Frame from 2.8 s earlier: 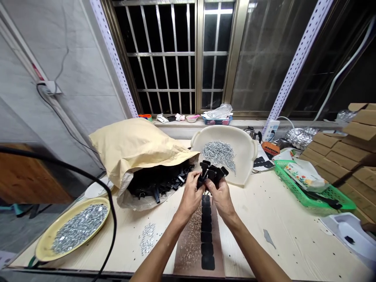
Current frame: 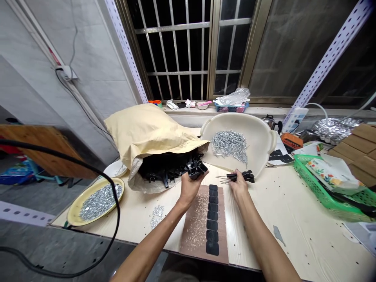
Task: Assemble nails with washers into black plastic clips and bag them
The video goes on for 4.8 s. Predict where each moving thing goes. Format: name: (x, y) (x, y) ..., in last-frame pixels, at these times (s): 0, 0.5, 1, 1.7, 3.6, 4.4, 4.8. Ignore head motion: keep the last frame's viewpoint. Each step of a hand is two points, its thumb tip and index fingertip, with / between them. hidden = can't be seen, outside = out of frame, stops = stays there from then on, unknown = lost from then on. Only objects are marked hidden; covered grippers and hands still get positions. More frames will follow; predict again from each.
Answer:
black plastic clip with nail: (196, 169) (184, 169) (175, 171) (225, 187) (223, 263) (218, 214) (217, 227)
left hand: (207, 174)/(204, 174) (196, 170)/(193, 176) (187, 164)/(187, 171) (220, 191)/(229, 179) (229, 249)/(227, 236) (175, 216)/(177, 213) (177, 211)/(177, 213)
right hand: (235, 168)/(239, 172) (241, 179)/(242, 180) (239, 192)/(240, 188) (234, 181)/(227, 179) unknown

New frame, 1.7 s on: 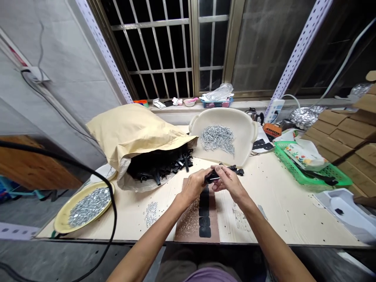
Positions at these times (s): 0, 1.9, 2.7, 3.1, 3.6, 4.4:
black plastic clip with nail: (212, 175) (212, 239) (207, 200) (206, 212) (210, 210) (218, 212)
left hand: (208, 180)/(215, 168) (216, 226)/(215, 217) (169, 210)/(171, 207) (170, 204)/(171, 206) (179, 197)/(181, 198) (186, 200)/(187, 198)

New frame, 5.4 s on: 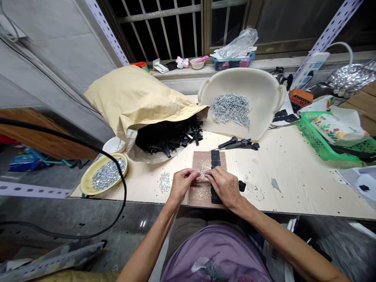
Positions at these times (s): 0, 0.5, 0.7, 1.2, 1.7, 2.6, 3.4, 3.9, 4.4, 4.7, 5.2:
black plastic clip with nail: (233, 183) (235, 185) (237, 183) (239, 184) (240, 186) (241, 185) (242, 184) (241, 185) (253, 172) (249, 157) (247, 156)
left hand: (199, 172)/(199, 171) (200, 173)/(201, 174) (200, 173)/(202, 174) (202, 173)/(203, 174) (203, 173)/(204, 174) (204, 174)/(204, 175) (205, 174)/(206, 175) (205, 174)/(206, 175) (204, 169)/(207, 174) (202, 169)/(202, 165) (202, 169)/(203, 165)
right hand: (208, 175)/(208, 176) (208, 177)/(208, 176) (209, 176)/(208, 176) (210, 176)/(210, 176) (212, 175)/(211, 176) (212, 176)/(212, 176) (213, 176)/(212, 176) (213, 178)/(211, 176) (225, 166)/(223, 166) (225, 156)/(225, 158) (222, 165)/(222, 168)

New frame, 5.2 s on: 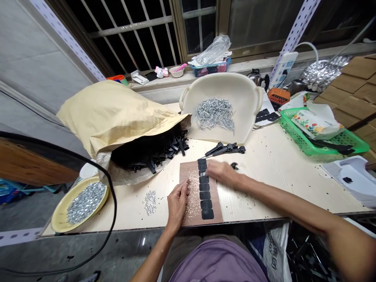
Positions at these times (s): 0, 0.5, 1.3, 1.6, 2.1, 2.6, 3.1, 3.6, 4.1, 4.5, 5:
black plastic clip with nail: (229, 168) (230, 175) (250, 178) (250, 184) stops
black plastic clip with nail: hidden hidden hidden (221, 151) (225, 152) (216, 172) (216, 184) (219, 185) (221, 187) (222, 189) (223, 192)
left hand: (187, 185)/(189, 179) (188, 184)/(190, 179) (188, 185)/(191, 180) (182, 194)/(186, 187) (139, 203)/(144, 197) (141, 204)/(145, 202) (170, 187)/(173, 185) (176, 186)/(179, 183) (180, 186)/(182, 184) (182, 186)/(184, 184) (185, 186)/(188, 184)
right hand: (208, 177)/(209, 179) (209, 184)/(210, 186) (227, 180)/(226, 180) (209, 160)/(205, 158) (208, 153)/(207, 151) (199, 172)/(190, 166) (186, 188)/(183, 185) (190, 187)/(188, 185) (191, 189)/(192, 186) (192, 188)/(195, 186) (196, 188)/(195, 188)

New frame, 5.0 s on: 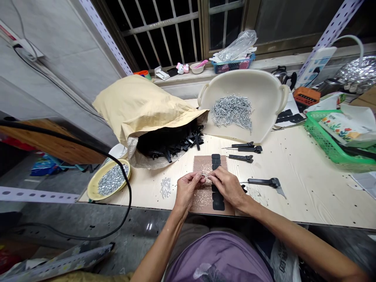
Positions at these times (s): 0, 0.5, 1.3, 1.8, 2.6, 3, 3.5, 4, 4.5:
black plastic clip with nail: (236, 186) (248, 163) (243, 174) (243, 166) (265, 165) stops
black plastic clip with nail: (241, 157) (241, 157) (241, 157) (241, 157) (241, 157) (244, 154) (240, 171) (213, 188) (220, 187)
left hand: (201, 175)/(203, 174) (207, 176)/(201, 165) (204, 175)/(198, 165) (203, 175)/(197, 165) (179, 183)/(180, 176) (161, 184)/(164, 180) (168, 181)/(169, 183) (183, 176)/(185, 176) (191, 176)/(190, 176)
right hand: (211, 178)/(209, 179) (226, 160)/(227, 162) (222, 177)/(222, 180) (221, 176)/(223, 177) (230, 157)/(229, 155) (237, 155)/(235, 152) (233, 166)/(226, 159) (201, 182)/(192, 176) (204, 182)/(196, 176)

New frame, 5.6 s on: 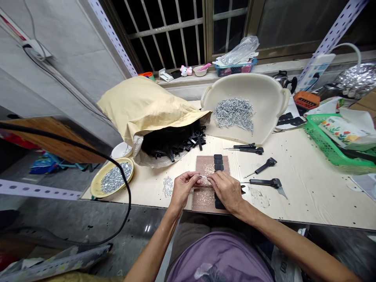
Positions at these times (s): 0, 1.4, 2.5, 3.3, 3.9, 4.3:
black plastic clip with nail: (235, 186) (240, 189) (245, 166) (247, 161) (274, 175) (270, 181)
left hand: (199, 176)/(199, 173) (206, 177)/(207, 175) (206, 176)/(203, 166) (206, 176)/(204, 167) (206, 176)/(202, 165) (174, 188)/(176, 183)
right hand: (210, 179)/(209, 180) (214, 180)/(213, 180) (225, 168)/(225, 173) (225, 161)/(226, 163) (246, 170)/(248, 171) (237, 152)/(238, 151)

